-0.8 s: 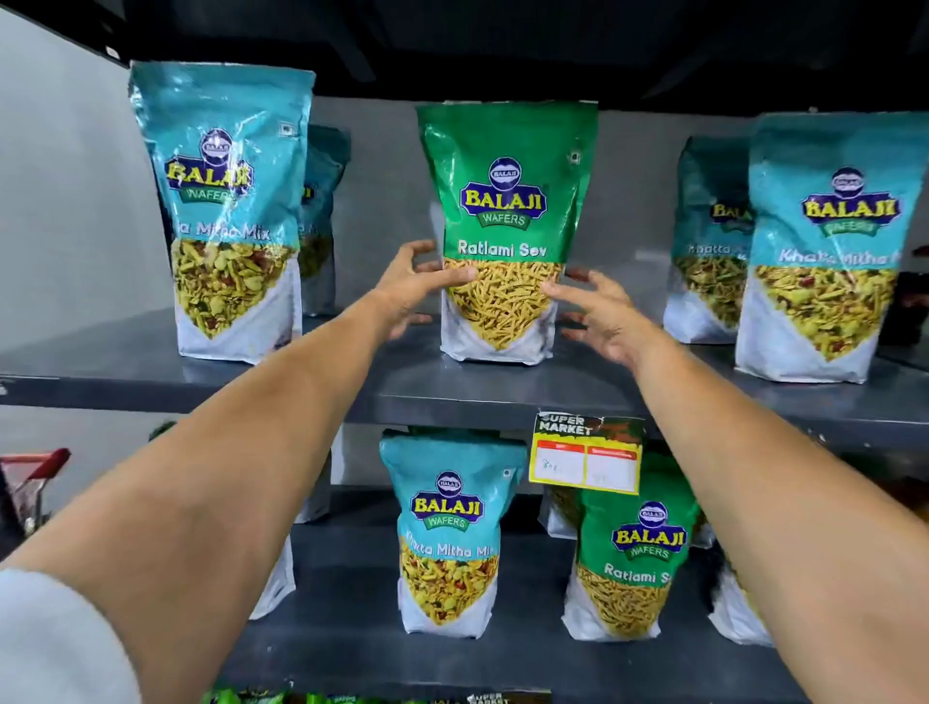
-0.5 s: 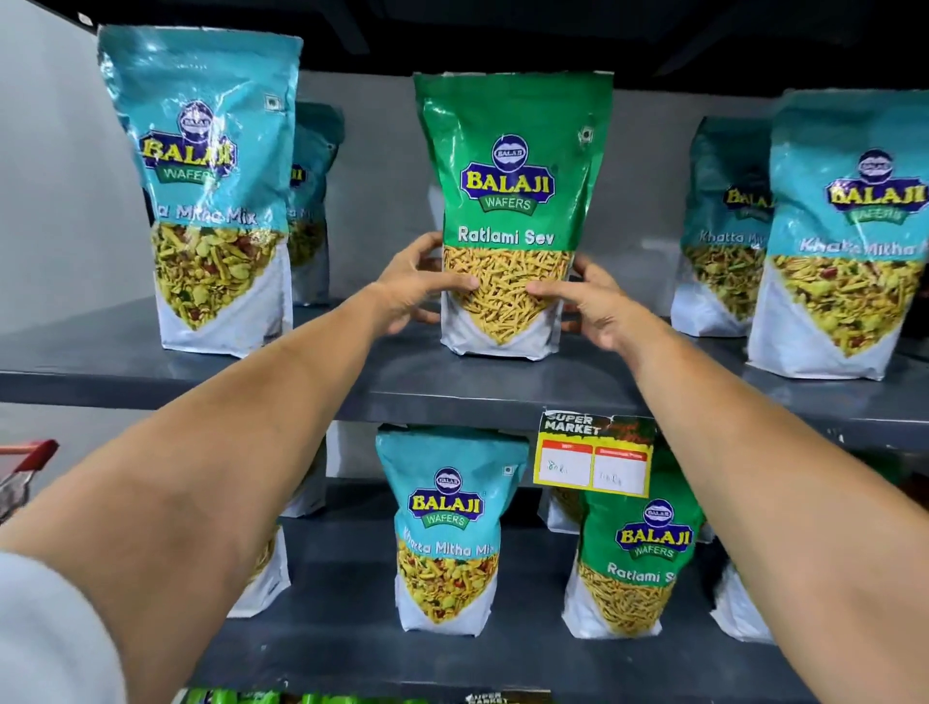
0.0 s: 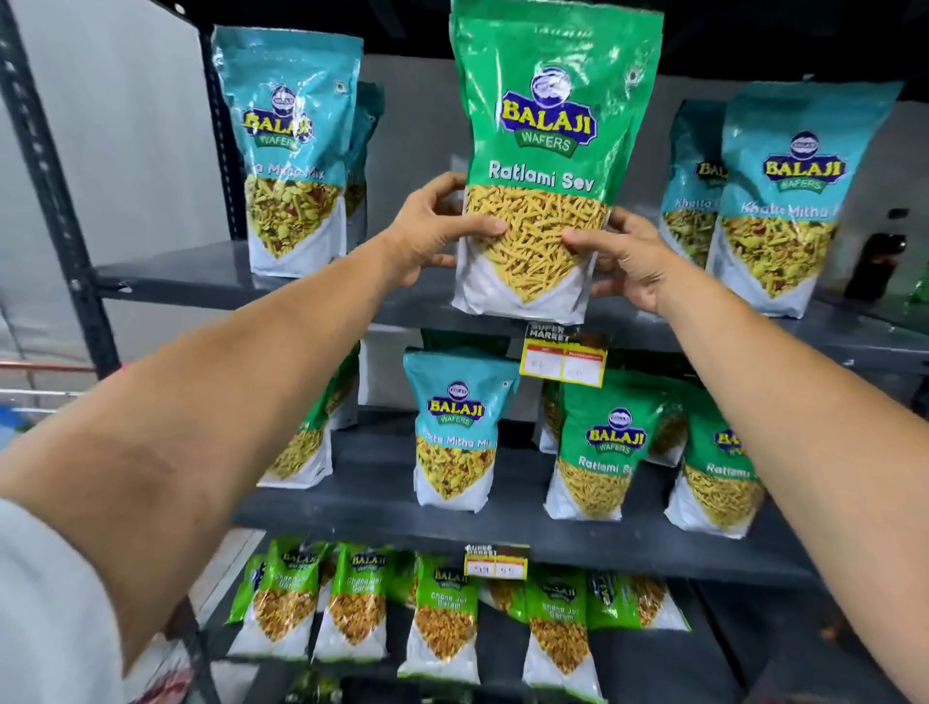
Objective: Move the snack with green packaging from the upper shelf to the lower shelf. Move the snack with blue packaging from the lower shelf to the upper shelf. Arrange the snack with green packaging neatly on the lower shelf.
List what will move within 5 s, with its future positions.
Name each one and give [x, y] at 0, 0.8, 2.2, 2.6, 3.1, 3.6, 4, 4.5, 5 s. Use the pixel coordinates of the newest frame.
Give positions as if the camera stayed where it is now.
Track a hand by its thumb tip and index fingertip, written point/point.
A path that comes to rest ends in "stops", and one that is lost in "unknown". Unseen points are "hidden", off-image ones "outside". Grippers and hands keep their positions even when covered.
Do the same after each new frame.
green Balaji Ratlami Sev pouch: [543, 160] [373, 407] [343, 426] stops
blue Balaji Khatta Mitha Mix pouch: [457, 430] [457, 430] [464, 428] [472, 460] [488, 380] [550, 154] [536, 184] [530, 206] [530, 206]
left hand: [501, 232]/[489, 196] [351, 478]/[333, 428] [450, 486]/[421, 455] [456, 534]/[428, 490] [461, 487]/[403, 426] [535, 222]/[479, 205] [524, 240]/[486, 222] [496, 236]/[467, 219] [408, 443]/[384, 434]
right hand: [561, 236]/[571, 217] [394, 476]/[422, 428] [461, 492]/[481, 461] [481, 545]/[505, 504] [510, 509]/[541, 453] [565, 241]/[590, 217] [551, 249]/[566, 233] [590, 231]/[606, 231] [525, 456]/[546, 453]

